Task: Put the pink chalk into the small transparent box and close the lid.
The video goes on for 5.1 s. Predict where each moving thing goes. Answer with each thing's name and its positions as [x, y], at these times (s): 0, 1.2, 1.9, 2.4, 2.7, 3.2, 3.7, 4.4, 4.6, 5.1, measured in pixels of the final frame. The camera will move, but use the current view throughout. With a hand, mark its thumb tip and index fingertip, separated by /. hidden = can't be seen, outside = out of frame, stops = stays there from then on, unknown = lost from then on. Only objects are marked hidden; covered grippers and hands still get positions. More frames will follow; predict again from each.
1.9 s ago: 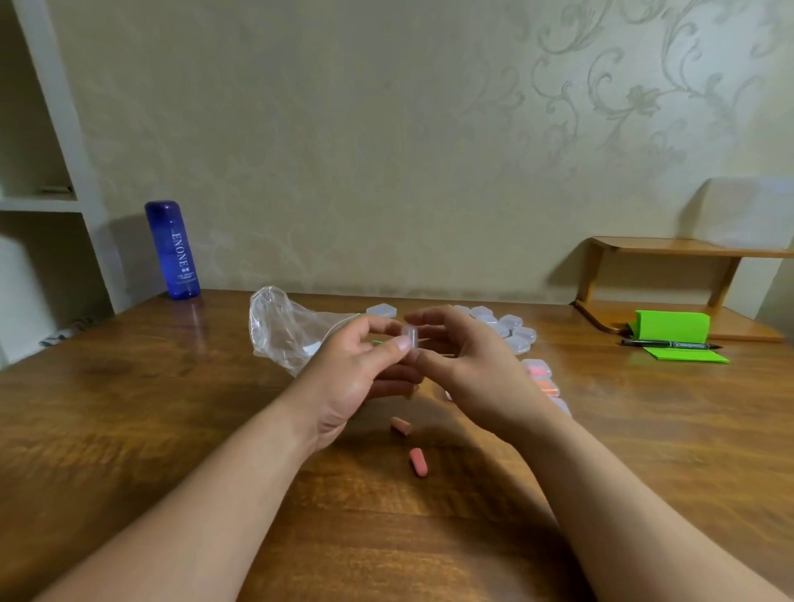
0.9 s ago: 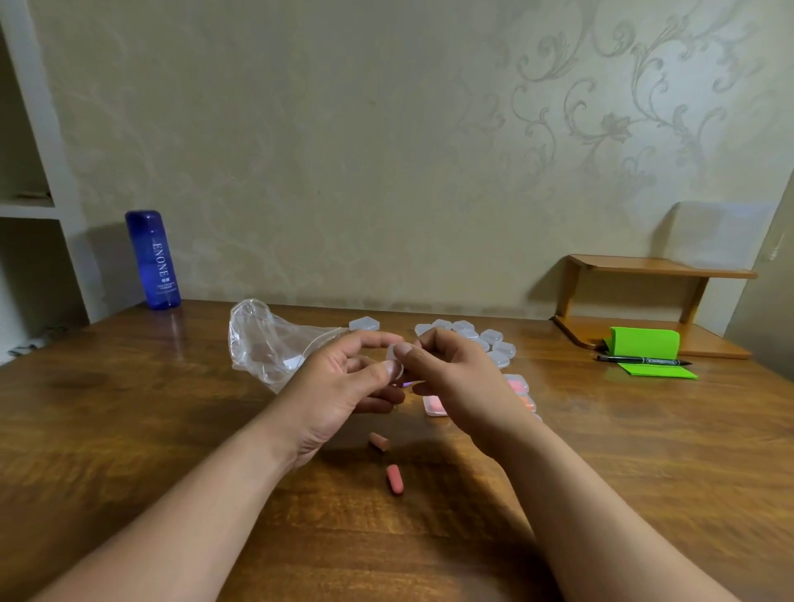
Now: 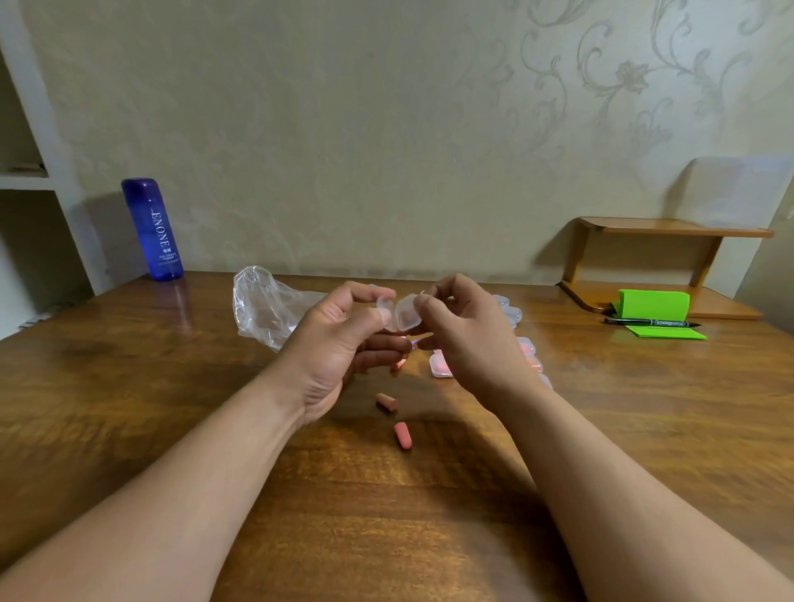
small transparent box: [398, 313] [347, 319] [369, 322] [366, 322] [343, 312] [335, 306] [359, 318] [366, 324] [372, 323] [364, 337]
pink chalk piece: [403, 434] [410, 436] [369, 332] [362, 344] [349, 330] [342, 325] [363, 337] [369, 347] [372, 346] [364, 342]
pink chalk piece: [398, 365] [398, 365] [398, 365] [398, 365] [398, 365] [383, 362] [398, 303] [361, 337] [371, 337] [362, 335]
left hand: [388, 316]/[391, 300] [340, 288]/[376, 312] [353, 292]/[398, 306] [348, 292]/[395, 308] [330, 285]/[373, 295] [320, 283]/[362, 290] [342, 291]/[386, 307] [358, 295]/[400, 311] [356, 294]/[397, 314] [348, 285]/[397, 314]
right hand: [419, 301]/[423, 313] [394, 428]/[394, 416] [377, 330]/[383, 331] [362, 341]/[370, 334] [433, 309]/[420, 304] [379, 354]/[390, 355] [404, 301]/[415, 297] [372, 329]/[361, 326] [410, 291]/[397, 288] [359, 350]/[360, 333]

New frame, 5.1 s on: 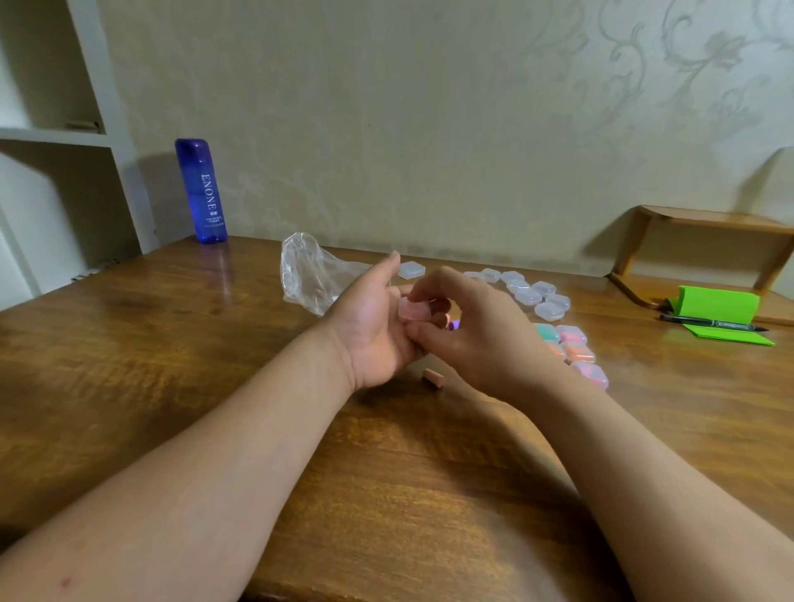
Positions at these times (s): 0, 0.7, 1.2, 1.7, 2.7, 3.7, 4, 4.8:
small transparent box: [416, 310] [434, 308] [544, 339] [550, 369] stops
small transparent box: [548, 312] [548, 312] [548, 312] [548, 312] [541, 298] [453, 286] [459, 290] [455, 299]
left hand: [402, 256]/[448, 290] [439, 300]/[456, 302] [441, 282]/[443, 293] [442, 282]/[442, 293] [415, 257]/[444, 280] [460, 284]/[462, 268] [469, 290]/[472, 270] [459, 296]/[475, 284]
right hand: [412, 323]/[414, 305] [429, 323]/[431, 283] [536, 345]/[532, 331] [543, 382]/[535, 350] [540, 317]/[549, 306] [466, 266]/[456, 282] [460, 282]/[460, 292] [457, 282]/[465, 292]

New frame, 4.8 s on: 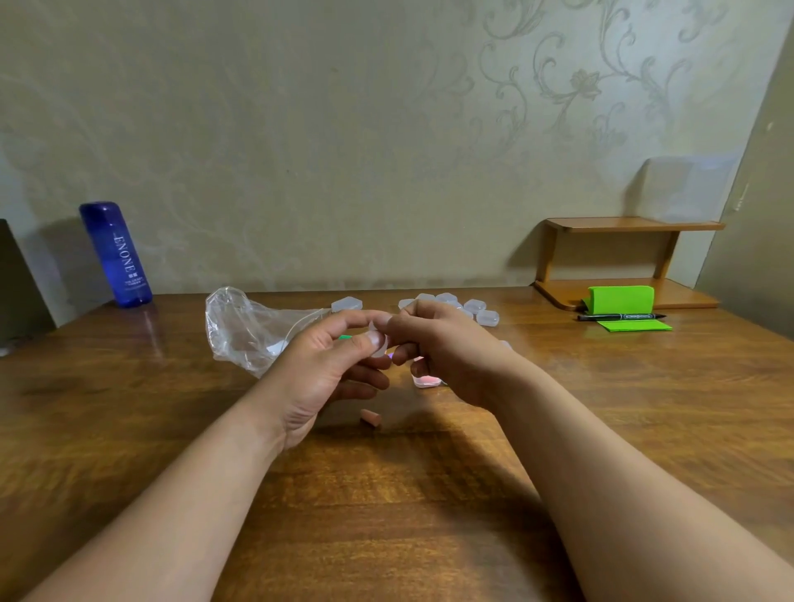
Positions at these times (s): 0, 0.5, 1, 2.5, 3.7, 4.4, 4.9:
small transparent box: [376, 339] [373, 339] [376, 325] [283, 321] [320, 322] [322, 328] [311, 327]
left hand: [380, 335]/[394, 321] [367, 330]/[390, 320] [375, 343]/[379, 318] [270, 302]/[311, 305] [300, 303]/[347, 310] [302, 306]/[350, 314] [298, 308]/[336, 312]
right hand: [377, 322]/[390, 328] [376, 321]/[386, 330] [394, 305]/[390, 319] [369, 353]/[354, 343] [319, 343]/[334, 340] [328, 341]/[333, 343] [355, 401]/[381, 405]

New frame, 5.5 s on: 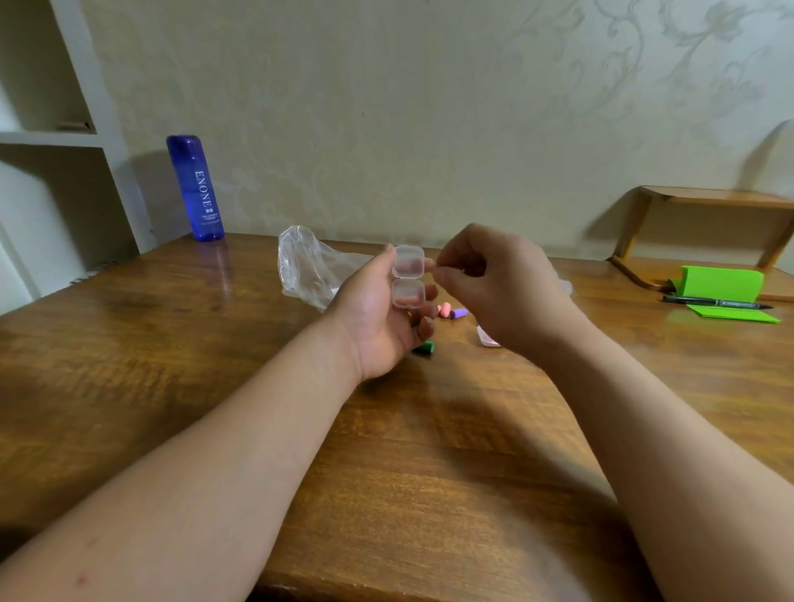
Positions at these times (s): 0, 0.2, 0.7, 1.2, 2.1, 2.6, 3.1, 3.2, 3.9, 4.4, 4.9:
small transparent box: [408, 277] [413, 281] [420, 284] [408, 291] [439, 289] [532, 328] [526, 354] stops
small transparent box: [472, 266] [472, 266] [472, 266] [472, 266] [472, 266] [472, 266] [472, 266] [472, 266] [472, 266] [466, 271] [452, 242]
pale pink chalk piece: [435, 269] [413, 296] [419, 299] hidden hidden hidden hidden hidden hidden hidden hidden
left hand: [394, 252]/[434, 270] [404, 254]/[447, 269] [402, 252]/[451, 277] [404, 256]/[447, 278] [445, 276]/[461, 277] [435, 257]/[441, 271] [433, 258]/[440, 274] [433, 258]/[441, 272] [364, 239]/[366, 205] [368, 237]/[362, 204] [456, 253]/[441, 216]
right hand: [443, 271]/[444, 266] [422, 285]/[423, 282] [459, 256]/[446, 258] [410, 302]/[414, 279] [437, 295]/[429, 270] [524, 330]/[525, 316] [514, 357]/[513, 331] [515, 351]/[516, 324] [483, 270]/[465, 247] [470, 281]/[468, 271] [455, 242]/[457, 235]

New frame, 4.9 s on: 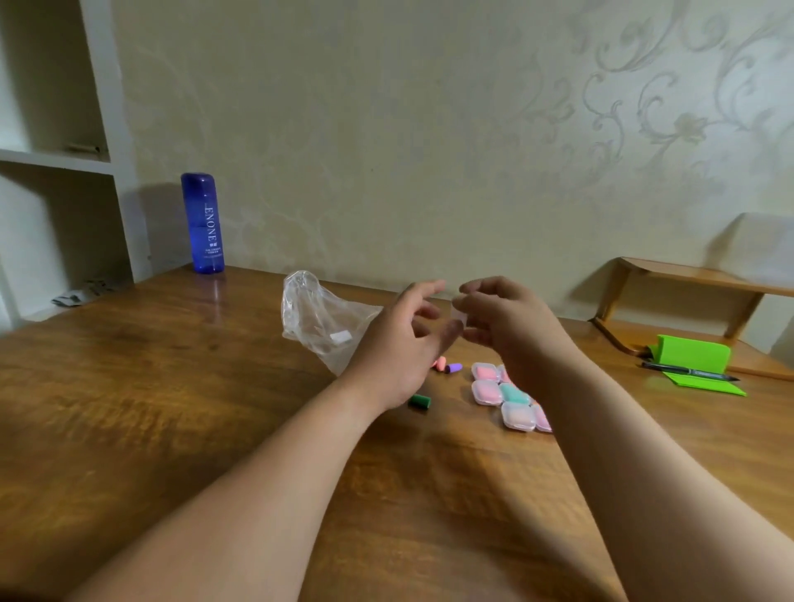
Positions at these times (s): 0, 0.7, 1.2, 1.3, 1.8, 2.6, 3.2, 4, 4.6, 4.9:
small transparent box: [454, 304] [462, 340] [457, 339] [459, 336] [456, 364] [373, 304] [376, 307] [404, 323] [402, 320] [385, 315]
pink chalk piece: [430, 363] [430, 363] [430, 363] [430, 363] [430, 363] [430, 363] [429, 363] [399, 336] [405, 337] [390, 329]
left hand: [458, 317]/[446, 279] [461, 336]/[465, 324] [451, 330]/[462, 325] [443, 330]/[455, 322] [454, 375]/[479, 368] [373, 284]/[400, 300] [374, 286]/[403, 301] [398, 299]/[436, 318] [398, 297]/[427, 312] [386, 298]/[412, 308]
right hand: [456, 304]/[458, 297] [464, 329]/[470, 335] [472, 330]/[461, 333] [481, 330]/[464, 335] [465, 329]/[454, 326] [446, 347]/[432, 339] [431, 345]/[429, 341] [405, 334]/[413, 333] [437, 306]/[432, 313] [456, 343]/[450, 340]

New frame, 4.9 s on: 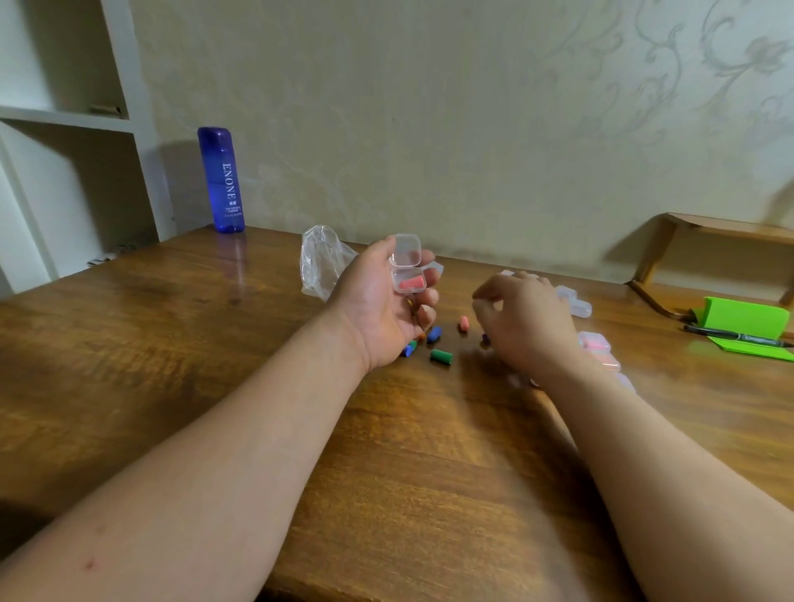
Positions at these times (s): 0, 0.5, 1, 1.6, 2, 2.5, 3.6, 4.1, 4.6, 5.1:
small transparent box: [407, 264] [417, 268] [428, 277] [426, 277] [431, 279] [419, 284] [443, 291] [555, 293] [515, 366] [516, 364]
pink chalk piece: [412, 283] [420, 288] [431, 296] [423, 301] [432, 300] [420, 298] hidden hidden hidden hidden
pink chalk piece: [464, 324] [461, 325] [441, 261] [422, 292] [429, 290] [420, 292] hidden hidden hidden hidden
left hand: [407, 248]/[435, 260] [423, 254]/[446, 264] [419, 255]/[451, 272] [418, 259]/[459, 276] [421, 257]/[460, 277] [408, 248]/[458, 280] [445, 284]/[465, 280] [451, 260]/[453, 263] [436, 253]/[438, 260] [434, 253]/[439, 261]
right hand: [482, 300]/[475, 297] [464, 315]/[470, 317] [456, 261]/[449, 258] [430, 284]/[423, 281] [473, 253]/[460, 253] [432, 273]/[430, 280] [436, 304]/[433, 276] [543, 293]/[543, 276] [508, 377]/[498, 349] [500, 363]/[496, 341]

